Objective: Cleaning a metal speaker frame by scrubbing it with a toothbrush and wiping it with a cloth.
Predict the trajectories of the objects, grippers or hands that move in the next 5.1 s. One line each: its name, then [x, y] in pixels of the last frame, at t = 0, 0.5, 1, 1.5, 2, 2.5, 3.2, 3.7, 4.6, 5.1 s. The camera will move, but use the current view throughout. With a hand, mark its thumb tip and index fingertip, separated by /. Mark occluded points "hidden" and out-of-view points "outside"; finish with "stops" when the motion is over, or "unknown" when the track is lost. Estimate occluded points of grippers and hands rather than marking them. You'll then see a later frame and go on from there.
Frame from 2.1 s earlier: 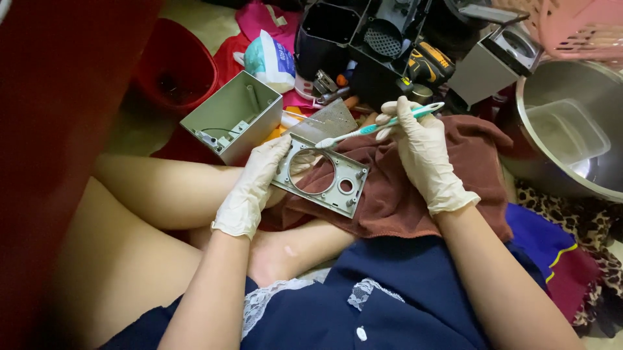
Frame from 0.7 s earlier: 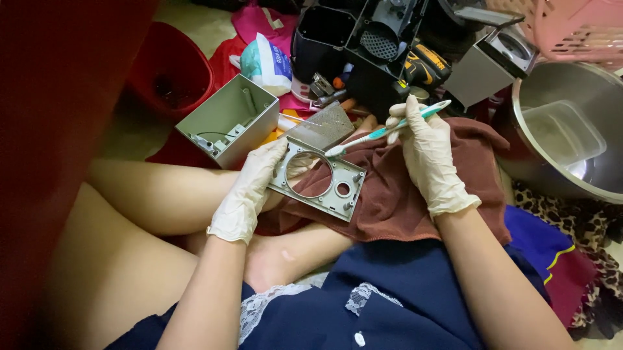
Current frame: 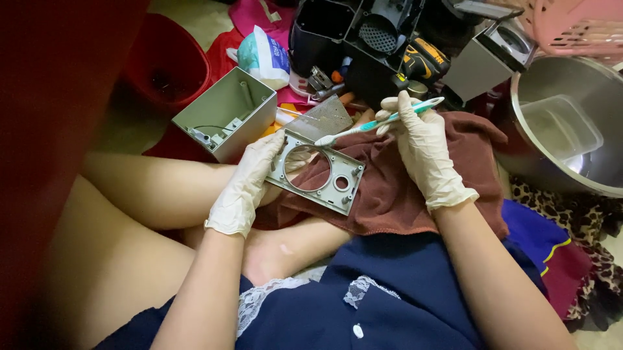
teal and white toothbrush: [379, 122] [364, 127] [377, 119] [375, 121] [374, 121] [392, 122] [387, 122] [381, 125] [405, 135] [389, 141]
right hand: [405, 91]/[389, 101] [384, 104]/[373, 109] [403, 92]/[390, 101] [400, 93]/[386, 101] [398, 93]/[387, 101] [419, 83]/[401, 98] [412, 87]/[396, 99] [401, 96]/[392, 104] [439, 87]/[409, 98] [414, 91]/[388, 105]

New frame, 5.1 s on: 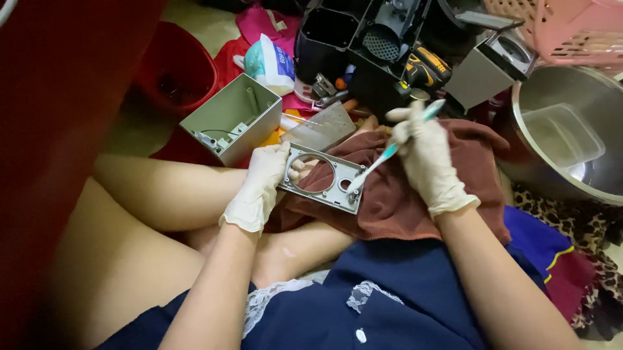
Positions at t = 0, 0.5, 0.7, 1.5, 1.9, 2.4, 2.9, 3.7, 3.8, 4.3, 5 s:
teal and white toothbrush: [394, 148] [388, 144] [400, 137] [415, 133] [414, 137] [399, 142] [409, 144] [405, 135] [392, 141] [403, 125] [342, 154]
left hand: [289, 136]/[293, 144] [287, 139]/[290, 147] [287, 138]/[290, 146] [286, 144]/[287, 152] [287, 141]/[287, 150] [287, 143]/[286, 151] [278, 146]/[286, 154] [276, 146]/[285, 153] [283, 144]/[287, 152] [273, 127]/[293, 142] [251, 118]/[295, 129]
right hand: [419, 99]/[394, 112] [408, 98]/[384, 110] [420, 93]/[396, 105] [450, 91]/[423, 98] [454, 94]/[427, 100] [432, 93]/[403, 105] [435, 98]/[411, 109] [429, 91]/[408, 103] [412, 94]/[392, 108] [449, 89]/[417, 96] [371, 131]/[354, 129]

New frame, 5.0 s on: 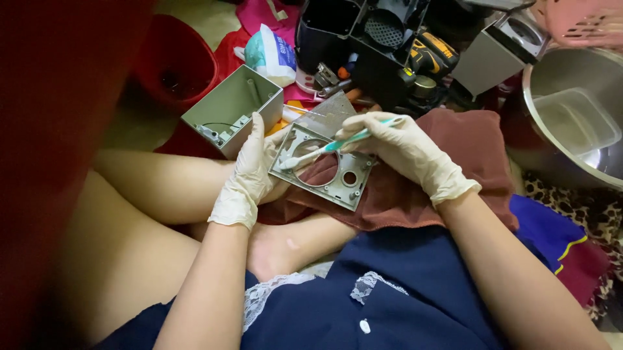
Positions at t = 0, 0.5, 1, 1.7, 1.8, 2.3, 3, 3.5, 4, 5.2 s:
silver metal speaker frame: [323, 166] [321, 167] [321, 166] [322, 166] [323, 165] [324, 165] [343, 186] [353, 166] [345, 161] [340, 160]
teal and white toothbrush: [341, 144] [372, 110] [358, 126] [386, 133] [401, 123] [430, 122] [426, 91] [429, 92] [428, 113] [406, 121]
left hand: [250, 112]/[295, 121] [257, 113]/[296, 122] [267, 111]/[302, 123] [284, 123]/[294, 125] [288, 124]/[295, 127] [294, 126]/[298, 123] [331, 197]/[327, 161] [361, 200]/[327, 120] [352, 207]/[318, 119] [334, 202]/[309, 152]
right hand: [369, 119]/[352, 119] [404, 91]/[388, 86] [388, 103]/[369, 101] [415, 83]/[389, 96] [434, 73]/[406, 84] [471, 72]/[440, 80] [488, 80]/[461, 78] [479, 73]/[456, 70] [469, 69]/[459, 103] [438, 73]/[409, 110]

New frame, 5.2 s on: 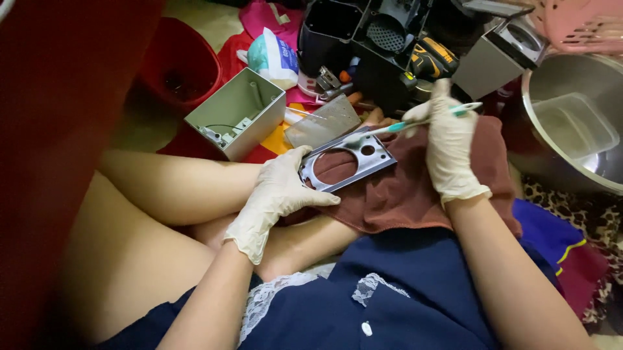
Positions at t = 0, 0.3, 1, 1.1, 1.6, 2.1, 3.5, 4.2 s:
silver metal speaker frame: [345, 162] [351, 154] [376, 157] stops
teal and white toothbrush: [411, 124] [407, 123] [482, 119] [466, 116] [461, 116] [473, 125] [421, 143] [396, 131]
left hand: [338, 204]/[314, 153] [350, 193]/[321, 130] [372, 195]/[338, 142] [374, 195]/[341, 143] [370, 194]/[338, 143] [368, 196]/[336, 143] [374, 199]/[332, 145] [368, 196]/[329, 142]
right hand: [444, 76]/[414, 113] [432, 84]/[414, 108] [552, 90]/[513, 115] [524, 83]/[492, 97] [519, 82]/[522, 63] [541, 89]/[528, 69] [450, 75]/[426, 123] [412, 85]/[404, 123]

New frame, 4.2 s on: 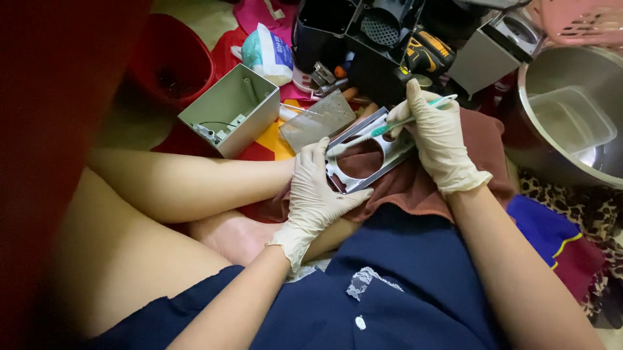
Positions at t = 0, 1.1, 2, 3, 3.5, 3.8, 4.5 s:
teal and white toothbrush: [391, 125] [381, 124] [466, 121] [402, 119] [428, 113] [391, 129] [409, 115]
left hand: [365, 190]/[325, 137] [368, 188]/[312, 128] [366, 188]/[322, 134] stops
right hand: [406, 79]/[399, 117] [404, 82]/[385, 116] [524, 70]/[499, 76] [428, 76]/[410, 111] [466, 64]/[438, 102] [390, 93]/[392, 112] [436, 72]/[418, 106]

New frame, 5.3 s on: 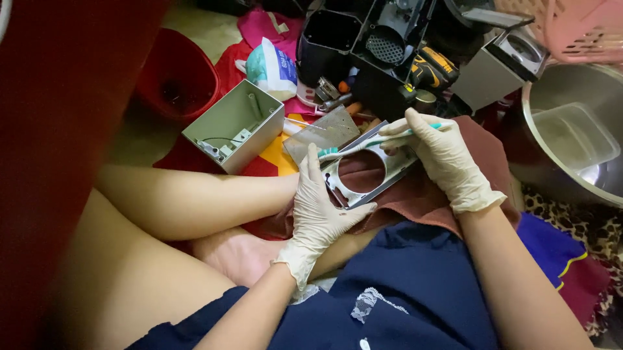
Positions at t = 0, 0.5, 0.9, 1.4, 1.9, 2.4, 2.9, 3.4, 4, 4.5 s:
teal and white toothbrush: [383, 139] [381, 142] [392, 164] [388, 158] [384, 160] [388, 156] [389, 152] [392, 157] [397, 159] [391, 150]
left hand: [373, 206]/[311, 145] [374, 206]/[313, 144] [376, 215]/[307, 149] [375, 205]/[323, 146] [371, 205]/[322, 144] [372, 207]/[324, 148] [370, 203]/[324, 150] [372, 204]/[324, 144] stops
right hand: [405, 109]/[389, 125] [402, 109]/[386, 128] [399, 116]/[396, 141] [407, 100]/[403, 135] [411, 108]/[403, 137] [414, 105]/[394, 136] [419, 102]/[395, 132] [414, 98]/[396, 137] [420, 101]/[403, 141] [422, 100]/[399, 131]

